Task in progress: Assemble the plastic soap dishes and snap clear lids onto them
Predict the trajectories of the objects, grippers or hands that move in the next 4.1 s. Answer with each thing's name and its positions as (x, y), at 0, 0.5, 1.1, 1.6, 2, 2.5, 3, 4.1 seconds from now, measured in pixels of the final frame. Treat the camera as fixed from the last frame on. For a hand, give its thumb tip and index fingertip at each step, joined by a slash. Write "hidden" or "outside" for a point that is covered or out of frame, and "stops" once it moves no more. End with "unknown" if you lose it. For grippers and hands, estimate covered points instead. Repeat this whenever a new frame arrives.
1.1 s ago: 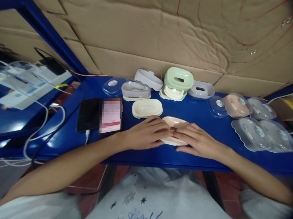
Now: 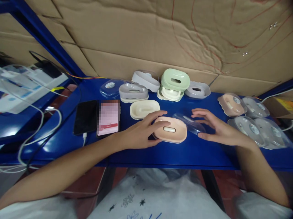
pink slotted soap dish tray: (170, 130) (169, 129) (169, 128) (212, 112) (218, 104) stops
clear lid with sticker: (189, 123) (170, 126) (169, 125) (213, 110) (219, 102) stops
cream soap dish base: (145, 109) (145, 109) (145, 109) (146, 110) (164, 120) (164, 120) (162, 122) (168, 129)
grey slotted soap dish tray: (197, 90) (197, 90) (197, 90) (197, 90) (197, 90) (195, 98) (206, 114) (184, 119)
left hand: (161, 138)/(170, 126) (161, 139)/(167, 125) (162, 138)/(165, 124) (156, 124)/(156, 116) (160, 135)/(169, 129) (157, 128)/(159, 126) (153, 129)/(151, 128) (161, 137)/(168, 125)
right hand: (197, 134)/(192, 115) (182, 141)/(171, 127) (178, 140)/(170, 126) (210, 117)/(216, 107) (199, 107)/(200, 94) (195, 112)/(194, 107) (212, 110)/(208, 100) (191, 132)/(184, 122)

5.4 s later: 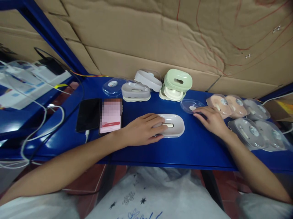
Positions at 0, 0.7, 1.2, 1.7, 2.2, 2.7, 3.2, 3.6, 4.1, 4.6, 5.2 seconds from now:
grey slotted soap dish tray: (168, 125) (171, 123) (169, 122) (168, 122) (183, 116) (198, 104) stops
clear lid with sticker: (192, 106) (176, 140) (170, 121) (169, 120) (184, 114) (199, 102) stops
grey slotted soap dish tray: (136, 91) (136, 91) (136, 91) (136, 91) (136, 91) (144, 97) (146, 103) (147, 107) (147, 109) (156, 114) (167, 121)
cream soap dish base: (136, 100) (136, 100) (136, 100) (136, 100) (136, 100) (148, 107) (149, 112) (149, 117) (146, 122) (164, 132) (167, 135)
left hand: (162, 134)/(166, 130) (161, 136)/(174, 135) (163, 135)/(170, 120) (164, 135)/(167, 122) (159, 121)/(163, 107) (144, 104)/(148, 97) (147, 104)/(147, 95) (148, 105)/(149, 104) (150, 104)/(152, 105) (160, 125)/(163, 124) (159, 133)/(163, 123)
right hand: (196, 114)/(194, 112) (190, 136)/(177, 124) (180, 132)/(177, 116) (179, 131)/(175, 116) (190, 127)/(191, 115) (199, 113)/(201, 100) (186, 124)/(178, 118) (185, 123)/(178, 118) (158, 139)/(150, 127) (177, 133)/(172, 123) (177, 129)/(172, 122)

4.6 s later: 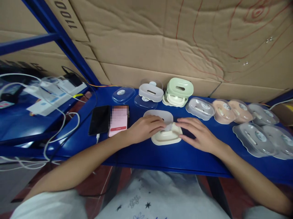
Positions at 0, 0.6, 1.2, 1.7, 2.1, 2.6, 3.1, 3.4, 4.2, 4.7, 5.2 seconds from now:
grey slotted soap dish tray: (159, 119) (169, 125) (167, 128) (167, 130) (167, 129) (168, 130) (169, 128) stops
clear lid with sticker: (146, 102) (146, 102) (146, 102) (147, 107) (157, 112) (168, 123) stops
left hand: (163, 129)/(166, 128) (162, 137)/(166, 128) (163, 140)/(162, 136) (145, 112)/(149, 103) (157, 118)/(159, 108) (161, 132)/(168, 120) (163, 139)/(165, 127) (162, 136)/(165, 126) (163, 134)/(167, 125) (162, 134)/(168, 124) (162, 134)/(165, 127)
right hand: (179, 137)/(174, 128) (179, 134)/(174, 127) (176, 140)/(170, 134) (181, 129)/(175, 125) (182, 129)/(176, 123) (179, 135)/(179, 117) (178, 140)/(173, 124) (178, 138)/(173, 123) (177, 137)/(177, 120) (177, 136)/(177, 118) (177, 136)/(174, 120)

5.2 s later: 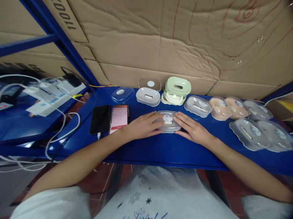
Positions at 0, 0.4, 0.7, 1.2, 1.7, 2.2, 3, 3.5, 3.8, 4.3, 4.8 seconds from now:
grey slotted soap dish tray: (198, 106) (198, 106) (198, 106) (198, 105) (204, 105) stops
clear lid with sticker: (199, 105) (199, 105) (199, 105) (199, 103) (205, 103) stops
grey slotted soap dish tray: (168, 122) (195, 119) (196, 120) (196, 120) (194, 122) (222, 134) (225, 126) stops
clear lid with sticker: (168, 120) (195, 117) (197, 118) (197, 118) (195, 120) (223, 132) (226, 125) stops
grey slotted soap dish tray: (148, 97) (148, 97) (148, 97) (148, 97) (148, 97) (148, 97) (148, 96) (163, 122) (159, 114) (167, 118) (172, 131)
cream soap dish base: (174, 99) (174, 99) (174, 99) (174, 99) (174, 99) (174, 99) (174, 99) (174, 98) (177, 104) (152, 111) (158, 113)
left hand: (162, 131)/(164, 124) (163, 130)/(165, 124) (163, 132)/(165, 128) (162, 134)/(164, 131) (163, 134)/(164, 132) (162, 134)/(164, 131) (152, 114)/(153, 102) (162, 132)/(170, 128) (159, 123)/(166, 120) (163, 128)/(170, 122) (157, 119)/(159, 116)
right hand: (176, 133)/(173, 117) (197, 130)/(199, 117) (203, 118)/(201, 104) (204, 111)/(206, 104) (196, 124)/(192, 111) (217, 140)/(222, 122) (185, 120)/(185, 110) (178, 115)/(177, 101) (179, 113)/(177, 108) (175, 130)/(173, 116) (176, 144)/(175, 136)

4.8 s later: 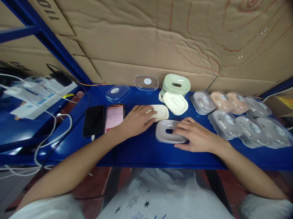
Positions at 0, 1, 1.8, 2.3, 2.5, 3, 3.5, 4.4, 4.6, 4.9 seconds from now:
grey slotted soap dish tray: (171, 131) (167, 129) (165, 129) (166, 130) (168, 130) (167, 131) (164, 127) (164, 126) stops
clear lid with sticker: (146, 82) (146, 82) (146, 82) (147, 84) (149, 88) (168, 127) (164, 124) (165, 123) stops
cream soap dish base: (156, 113) (166, 142) (166, 139) hidden hidden hidden hidden hidden hidden hidden
left hand: (154, 119)/(157, 115) (163, 141)/(165, 134) (164, 137)/(165, 132) (142, 86)/(145, 75) (143, 86)/(144, 86) (163, 132)/(162, 128) (162, 136)/(166, 124) (164, 137)/(161, 130) (163, 136)/(163, 132) (162, 135)/(163, 133)
right hand: (175, 145)/(174, 136) (172, 142)/(168, 135) (171, 142)/(164, 135) (175, 134)/(168, 129) (177, 132)/(171, 121) (174, 139)/(167, 123) (178, 132)/(168, 121) (175, 134)/(167, 122) (176, 132)/(167, 121) (177, 131)/(168, 121)

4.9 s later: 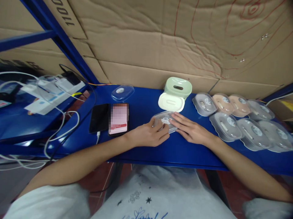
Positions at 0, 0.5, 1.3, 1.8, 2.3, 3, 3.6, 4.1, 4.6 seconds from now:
grey slotted soap dish tray: (165, 123) (177, 120) (246, 102) stops
clear lid with sticker: (165, 121) (177, 118) (248, 100) stops
cream soap dish base: (171, 102) (171, 102) (171, 102) (167, 101) (155, 114) (147, 105) (146, 106) (147, 107) (160, 124)
green slotted soap dish tray: (179, 86) (179, 86) (179, 86) (179, 86) (174, 103) (183, 121) stops
green slotted soap dish tray: hidden hidden hidden hidden (171, 91) (172, 96) (170, 97) (170, 101) (155, 106)
left hand: (164, 134)/(165, 132) (166, 130)/(165, 121) (164, 125)/(169, 115) (163, 126)/(168, 112) (159, 122)/(158, 113) (155, 114)/(160, 109) (162, 124)/(167, 116) (156, 118)/(158, 115) (165, 133)/(169, 124)
right hand: (178, 131)/(170, 120) (187, 129)/(181, 113) (237, 105)/(258, 92) (172, 114)/(167, 112) (180, 108)/(176, 103) (176, 100)/(172, 98) (176, 94)/(172, 94) (177, 96)/(171, 95) (168, 117)/(161, 109)

